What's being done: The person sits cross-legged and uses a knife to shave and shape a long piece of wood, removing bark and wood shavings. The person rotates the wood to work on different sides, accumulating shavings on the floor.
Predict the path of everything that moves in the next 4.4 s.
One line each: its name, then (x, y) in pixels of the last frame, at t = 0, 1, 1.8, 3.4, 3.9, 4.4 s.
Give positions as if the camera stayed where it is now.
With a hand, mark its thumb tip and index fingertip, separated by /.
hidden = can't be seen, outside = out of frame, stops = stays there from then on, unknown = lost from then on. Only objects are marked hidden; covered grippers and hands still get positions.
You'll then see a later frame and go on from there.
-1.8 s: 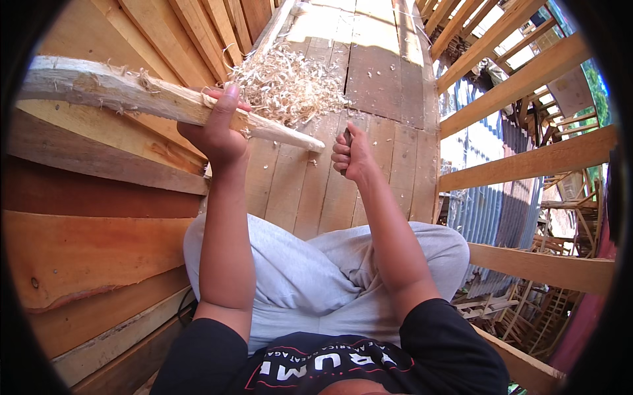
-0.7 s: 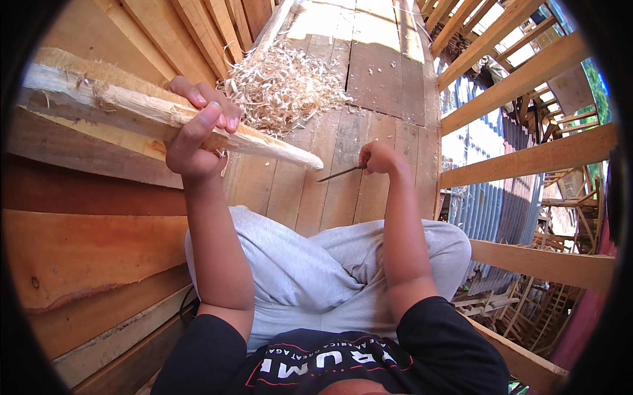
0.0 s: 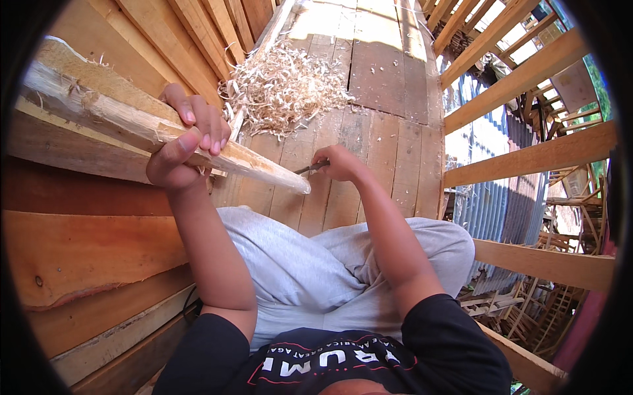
long pale wooden stick: (153, 125) (151, 139) (150, 138) (158, 120) (167, 104) (158, 109)
knife with dark blade: (313, 167) (313, 180) (313, 164) (306, 151) (301, 155) (278, 123)
left hand: (188, 139)/(184, 115) (168, 169)/(173, 132) (178, 166)/(178, 132) (205, 114)/(188, 109) (223, 102)/(205, 94) (205, 105)/(186, 85)
right hand: (324, 167)/(317, 159) (323, 180)/(313, 175) (333, 165)/(325, 158) (316, 151)/(321, 167) (303, 157)/(306, 177) (290, 142)/(295, 146)

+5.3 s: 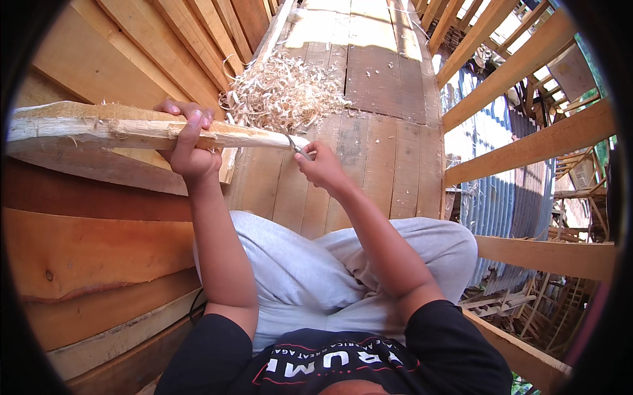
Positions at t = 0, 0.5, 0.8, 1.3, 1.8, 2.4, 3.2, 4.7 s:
long pale wooden stick: (163, 129) (179, 123) (178, 126) (185, 122) (180, 127) (173, 120) stops
knife with dark blade: (295, 145) (304, 140) (285, 141) (303, 137) (295, 135) (294, 137) (292, 137) (317, 144)
left hand: (194, 116)/(175, 109) (211, 110)/(196, 106) (211, 115)/(195, 108) (234, 116)/(211, 107) (224, 117)/(205, 109) (214, 114)/(198, 107) stops
right hand: (298, 154)/(303, 156) (306, 148)/(305, 167) (304, 144)/(301, 162) (316, 143)/(313, 160) (312, 143)/(309, 161) (299, 143)/(299, 157) (296, 144)/(298, 161) (321, 149)/(322, 165)

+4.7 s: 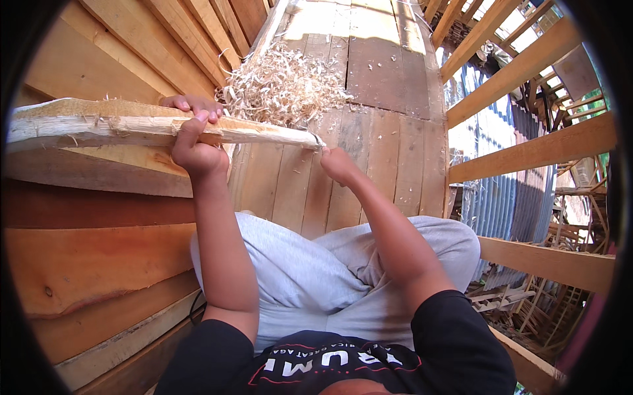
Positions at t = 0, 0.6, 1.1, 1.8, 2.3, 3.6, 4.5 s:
long pale wooden stick: (166, 125) (163, 125) (162, 124) (157, 125) (150, 136) (136, 160) (140, 148)
knife with dark blade: (318, 140) (310, 134) (302, 125) (347, 130) (342, 98) (348, 188) (306, 142)
left hand: (202, 117)/(185, 107) (203, 117)/(186, 107) (207, 115)/(187, 108) (206, 117)/(186, 108) (193, 130)/(173, 116) (165, 166)/(148, 139) (189, 145)/(166, 126)
right hand: (322, 146)/(323, 162) (323, 140)/(318, 156) (307, 135)/(316, 161) (349, 118)/(346, 143) (348, 112)/(350, 127) (366, 174)/(360, 165) (311, 144)/(314, 149)

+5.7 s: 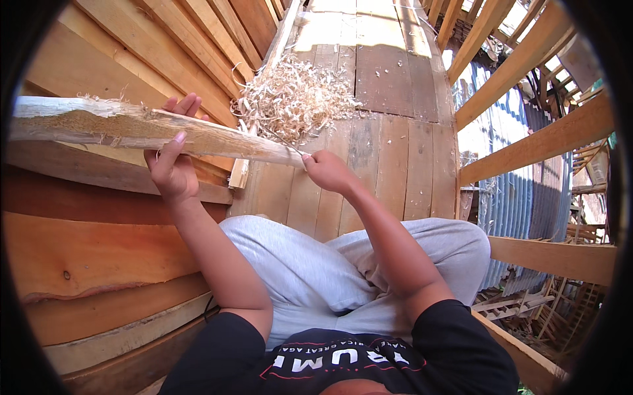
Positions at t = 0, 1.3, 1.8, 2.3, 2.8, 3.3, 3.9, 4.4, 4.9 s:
long pale wooden stick: (161, 129) (166, 109) (171, 88) (155, 139) (157, 136) (161, 140) (178, 145) (190, 145) (188, 142)
knife with dark blade: (300, 154) (290, 133) (315, 151) (298, 150) (282, 144) (284, 139) (296, 140) (318, 143) (279, 143)
left hand: (174, 130)/(167, 102) (202, 108)/(208, 99) (214, 91)/(222, 79) (168, 138)/(178, 122) (172, 129)/(178, 117) (185, 133)/(188, 121) (210, 151)/(213, 131) (224, 163)/(229, 135) (204, 157)/(208, 131)
right hand: (305, 156)/(312, 169) (296, 145)/(301, 162) (316, 151)/(320, 165) (303, 154)/(308, 169) (291, 154)/(300, 170) (299, 144)/(303, 161) (305, 136)/(306, 163) (325, 140)/(324, 161) (301, 140)/(300, 166)

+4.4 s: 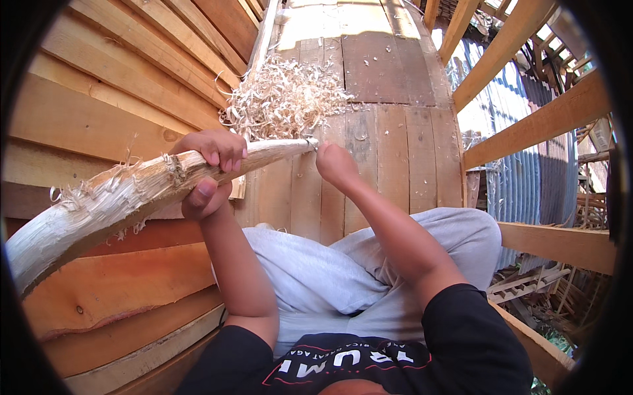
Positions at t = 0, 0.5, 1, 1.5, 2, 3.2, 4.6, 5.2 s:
long pale wooden stick: (170, 176) (170, 172) (176, 169) (164, 173) (162, 174) (158, 172) (168, 156) (178, 164)
knife with dark blade: (312, 144) (270, 151) (287, 143) (276, 147) (281, 141) (303, 144) (305, 151) (287, 153)
left hand: (206, 189)/(208, 158) (187, 184)/(189, 156) (192, 186)/(193, 156) (181, 184)/(183, 157) (174, 186)/(177, 160) (171, 182)/(176, 156) (153, 150)/(151, 132) (157, 140)/(164, 155)
right hand: (319, 140)/(320, 162) (292, 145)/(295, 171) (297, 139)/(298, 166) (285, 148)/(293, 172) (279, 152)/(288, 164) (303, 151)/(309, 166) (308, 152)/(316, 164) (295, 158)/(303, 173)

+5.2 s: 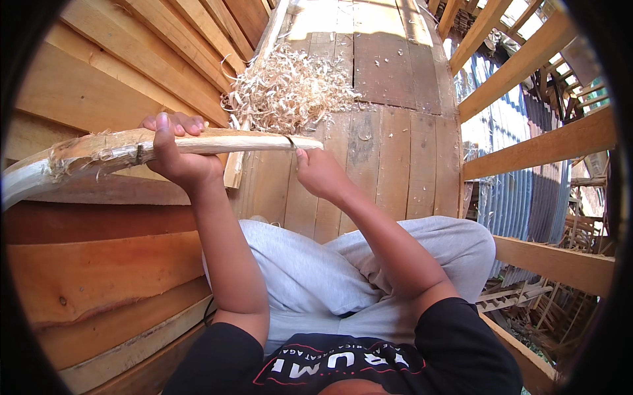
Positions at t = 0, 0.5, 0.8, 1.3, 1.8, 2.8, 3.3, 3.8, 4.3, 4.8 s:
long pale wooden stick: (180, 143) (183, 141) (179, 142) (182, 144) (184, 142) (157, 134) (159, 133) stops
knife with dark blade: (292, 143) (279, 141) (298, 142) (275, 133) (285, 140) (285, 132) (288, 132) (291, 133) (271, 131) (295, 133)
left hand: (160, 115)/(165, 132) (165, 115)/(163, 129) (161, 114)/(156, 124) (162, 118)/(157, 128) (162, 114)/(156, 126) (166, 102)/(157, 111) (176, 97)/(159, 108) (188, 94)/(172, 104) (172, 100)/(165, 109) (178, 97)/(160, 109)
right hand: (300, 149)/(306, 166) (293, 146)/(301, 166) (304, 147)/(311, 163) (288, 148)/(299, 173) (293, 149)/(302, 167) (294, 141)/(299, 158) (297, 143)/(302, 159) (297, 139)/(300, 156) (284, 145)/(290, 162) (301, 139)/(304, 156)

